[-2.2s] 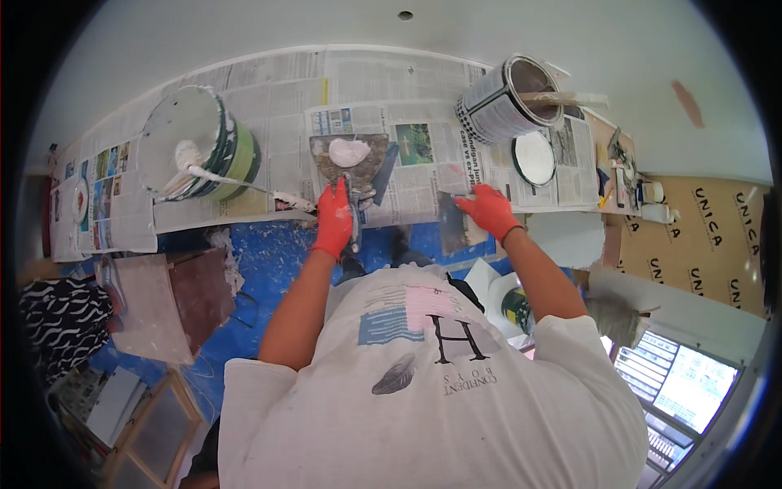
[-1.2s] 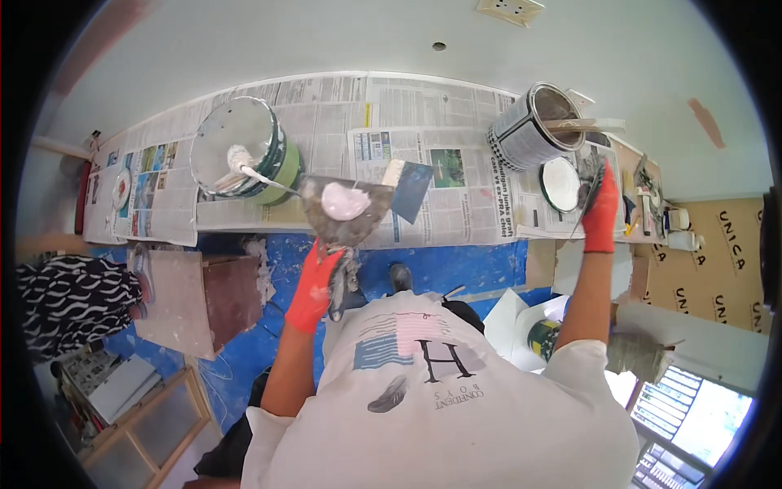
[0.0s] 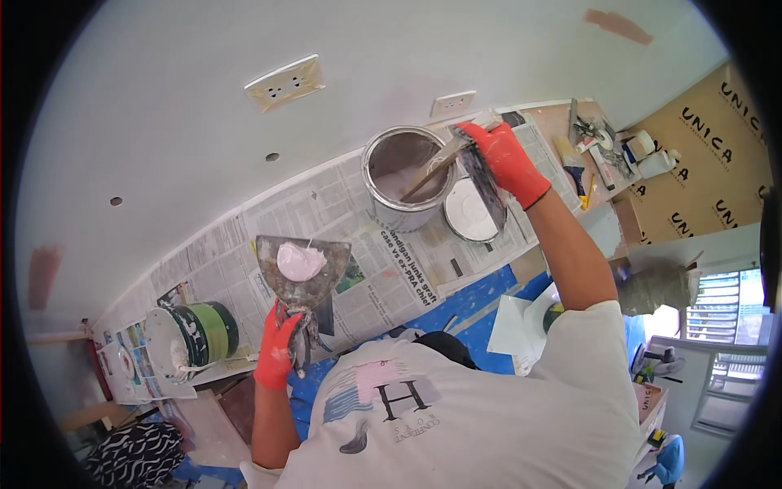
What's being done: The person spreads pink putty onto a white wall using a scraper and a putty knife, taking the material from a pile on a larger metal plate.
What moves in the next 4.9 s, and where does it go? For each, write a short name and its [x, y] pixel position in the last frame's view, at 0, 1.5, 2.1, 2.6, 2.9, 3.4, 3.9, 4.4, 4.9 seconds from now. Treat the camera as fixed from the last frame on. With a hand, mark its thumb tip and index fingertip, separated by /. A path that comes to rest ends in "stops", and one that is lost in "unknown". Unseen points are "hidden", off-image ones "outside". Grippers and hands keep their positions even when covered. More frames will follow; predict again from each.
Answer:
wide putty knife with blue handle: [302, 287] [366, 204] [355, 206] [165, 301] [140, 413] [194, 473] [212, 483] [201, 471] [197, 469]
rectangular metal scraper with pale grip: [483, 181] [598, 254] [592, 212] [534, 198] [366, 304] [163, 392] [107, 369] [125, 352] [127, 353]
wooden stirring stick: [447, 155] [533, 198] [535, 144] [444, 173] stops
left hand: [290, 323]/[282, 299] [355, 207]/[362, 223] [365, 228]/[355, 211] [208, 335]/[171, 326] [152, 427]/[167, 425] [203, 477]/[208, 474] [219, 486]/[221, 483] [207, 475]/[208, 473] [201, 471]/[202, 468]
right hand: [464, 130]/[460, 128] [594, 226]/[593, 187] [593, 147]/[588, 126] [554, 155]/[555, 131] [340, 244]/[322, 254] [144, 394]/[137, 363] [109, 367]/[102, 365] [127, 350]/[127, 352] [129, 352]/[130, 350]

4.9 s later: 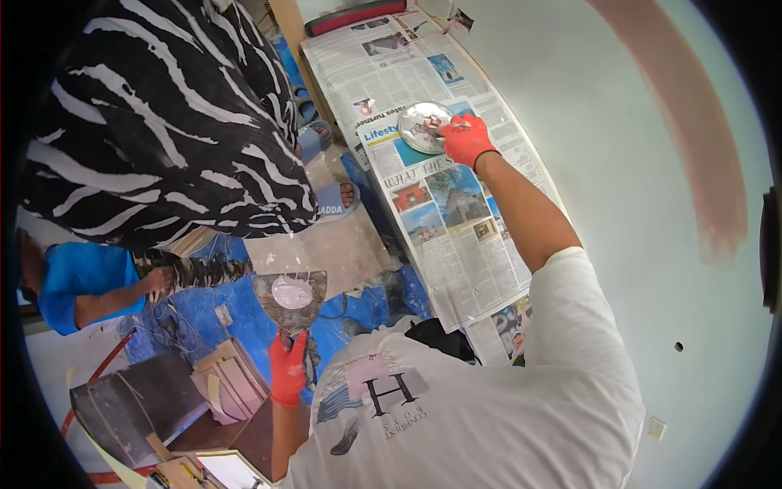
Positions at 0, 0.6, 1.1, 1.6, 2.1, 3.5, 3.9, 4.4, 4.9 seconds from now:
wide putty knife with blue handle: [292, 313] [313, 285] [348, 265] [365, 356] [399, 422] outside outside outside outside
rectangular metal scraper with pale grip: [442, 128] [466, 158] [381, 268] [382, 379] [409, 449] outside outside outside outside
left hand: [302, 335]/[301, 325] [311, 310]/[312, 299] [353, 292]/[357, 275] [358, 379]/[360, 356] [388, 439]/[398, 424] outside outside outside outside
right hand: [449, 140]/[447, 136] [480, 160]/[467, 142] [387, 291]/[386, 264] [381, 392]/[388, 375] [407, 455]/[416, 446] outside outside outside outside

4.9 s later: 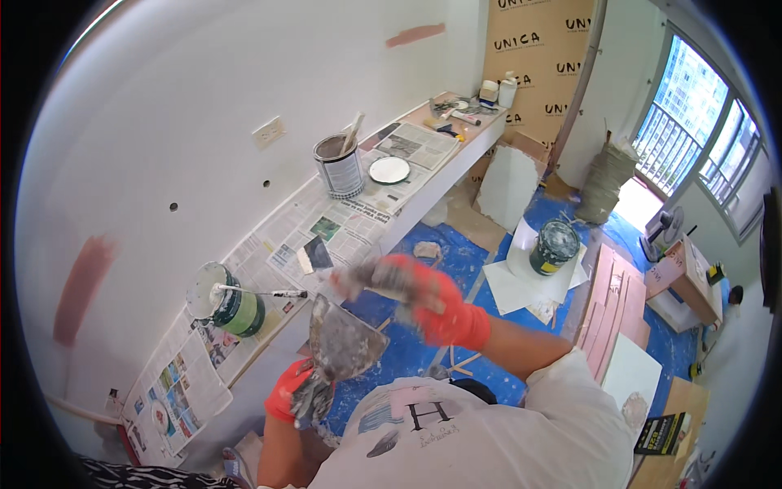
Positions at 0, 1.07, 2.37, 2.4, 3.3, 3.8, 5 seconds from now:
wide putty knife with blue handle: [338, 348] [343, 299] [322, 306] [319, 311] [293, 339] [304, 344] [308, 312]
rectangular metal scraper with pale grip: [364, 280] [355, 309] [326, 305] [323, 315] [296, 314] [331, 319] [364, 288]
left hand: [306, 370]/[321, 362] [363, 345]/[358, 327] [344, 346]/[337, 329] [345, 348]/[338, 329] [290, 363]/[300, 354] [283, 365]/[303, 364] [328, 355]/[323, 331]
right hand: [384, 314]/[361, 283] [372, 321]/[364, 298] [335, 315]/[326, 304] [330, 321]/[321, 311] [312, 321]/[292, 307] [353, 333]/[323, 319] [373, 287]/[372, 278]

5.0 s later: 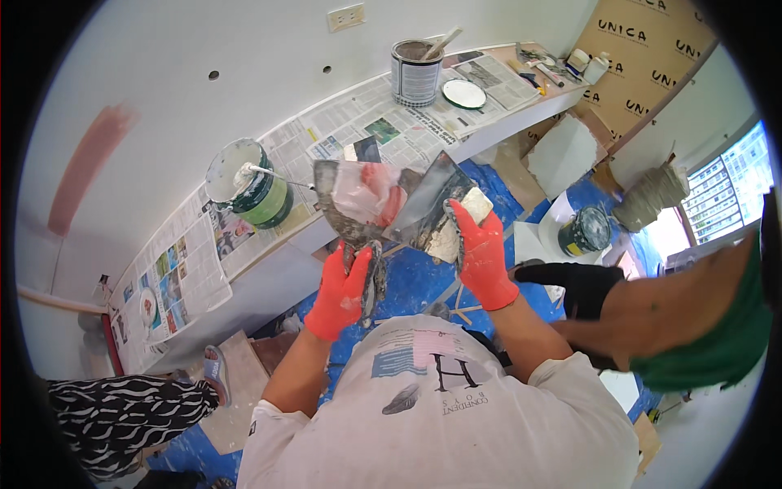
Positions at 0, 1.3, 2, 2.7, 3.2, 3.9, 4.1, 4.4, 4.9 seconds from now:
wide putty knife with blue handle: [356, 216] [362, 275] [379, 226] [360, 233] [344, 205] [385, 143] [389, 143] [409, 137] [384, 85]
rectangular metal scraper with pale grip: [440, 208] [420, 268] [434, 232] [379, 224] [360, 197] [428, 105] [433, 115] [458, 118] [437, 110]
left hand: [366, 272]/[368, 243] [337, 294]/[353, 305] [384, 274]/[382, 255] [374, 275]/[366, 258] [363, 240]/[352, 218] [360, 154]/[373, 167] [369, 152]/[381, 162] [385, 144]/[396, 156] [423, 124]/[414, 102]
right hand: [452, 211]/[451, 200] [451, 294]/[423, 283] [432, 242]/[432, 218] [387, 244]/[381, 223] [370, 205]/[364, 188] [446, 129]/[430, 102] [454, 132]/[439, 111] [480, 132]/[460, 117] [450, 124]/[445, 113]

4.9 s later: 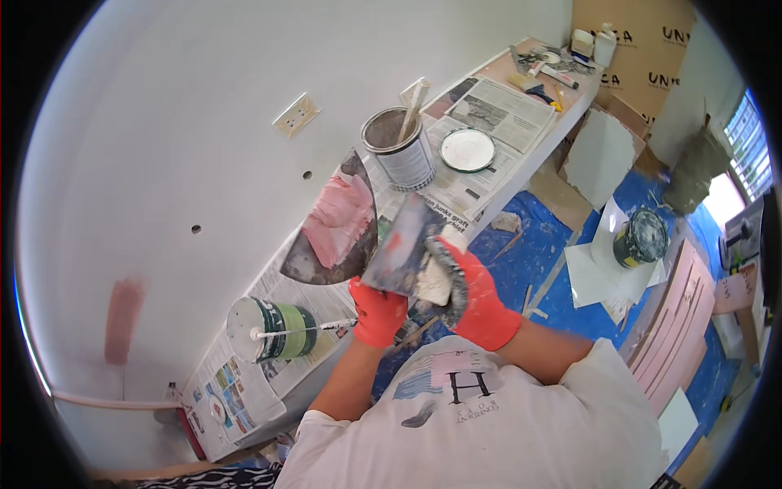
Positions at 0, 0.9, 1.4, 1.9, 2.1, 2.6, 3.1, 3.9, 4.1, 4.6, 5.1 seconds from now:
wide putty knife with blue handle: [340, 238] [362, 249] [382, 268] [387, 293] [375, 276] [393, 241] [394, 249] [394, 251] [395, 248] [406, 269] [407, 275]
rectangular metal scraper with pale grip: [413, 249] [416, 227] [434, 215] [418, 255] [444, 249] [424, 236] [426, 228] [406, 244] [403, 232] [438, 247] [450, 240]
left hand: [400, 271]/[383, 245] [403, 281]/[393, 252] [347, 295]/[364, 294] [342, 316]/[365, 301] [340, 314]/[361, 295] [407, 292]/[408, 269] [408, 292]/[406, 268] [411, 296]/[410, 273] [413, 293]/[410, 269] [372, 289]/[391, 295] [372, 296]/[390, 298]
right hand: [428, 273]/[427, 241] [426, 269]/[428, 214] [450, 250]/[433, 222] [460, 275]/[425, 264] [481, 257]/[448, 246] [434, 253]/[427, 230] [428, 253]/[418, 235] [418, 251]/[412, 234] [422, 245]/[411, 228] [457, 260]/[435, 242] [477, 257]/[453, 242]

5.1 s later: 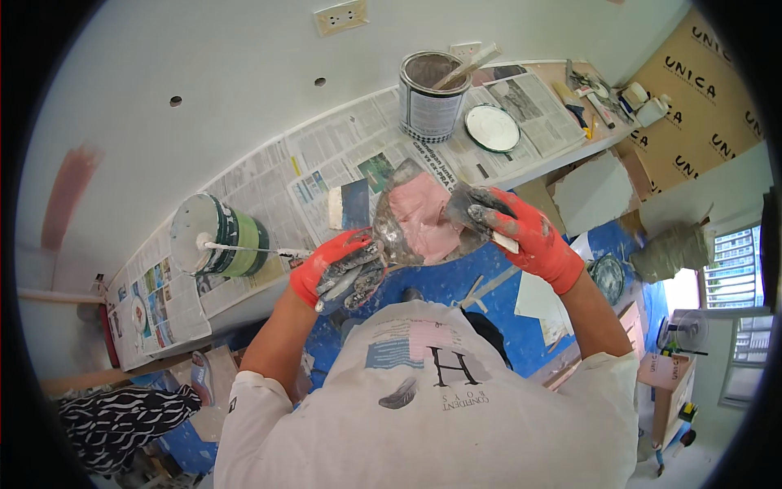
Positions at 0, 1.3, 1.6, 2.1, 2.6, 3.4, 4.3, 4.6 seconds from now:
wide putty knife with blue handle: [409, 229] [413, 218] [388, 210] [412, 233] [417, 240] [400, 191] [432, 237] [394, 223]
rectangular metal scraper with pale grip: [474, 211] [471, 182] [503, 161] [475, 218] [486, 224] [475, 213] [493, 174] [463, 248]
left hand: [364, 239]/[380, 247] [404, 262]/[411, 241] [355, 241]/[365, 240] [357, 240]/[368, 263] [342, 260]/[366, 245] [340, 218]/[371, 210] [401, 267]/[412, 248] [362, 229]/[371, 257]
right hand: [490, 239]/[481, 215] [486, 197]/[490, 176] [540, 197]/[528, 167] [476, 255]/[479, 222] [490, 245]/[480, 221] [484, 241]/[476, 219] [509, 185]/[512, 171] [485, 268]/[471, 254]

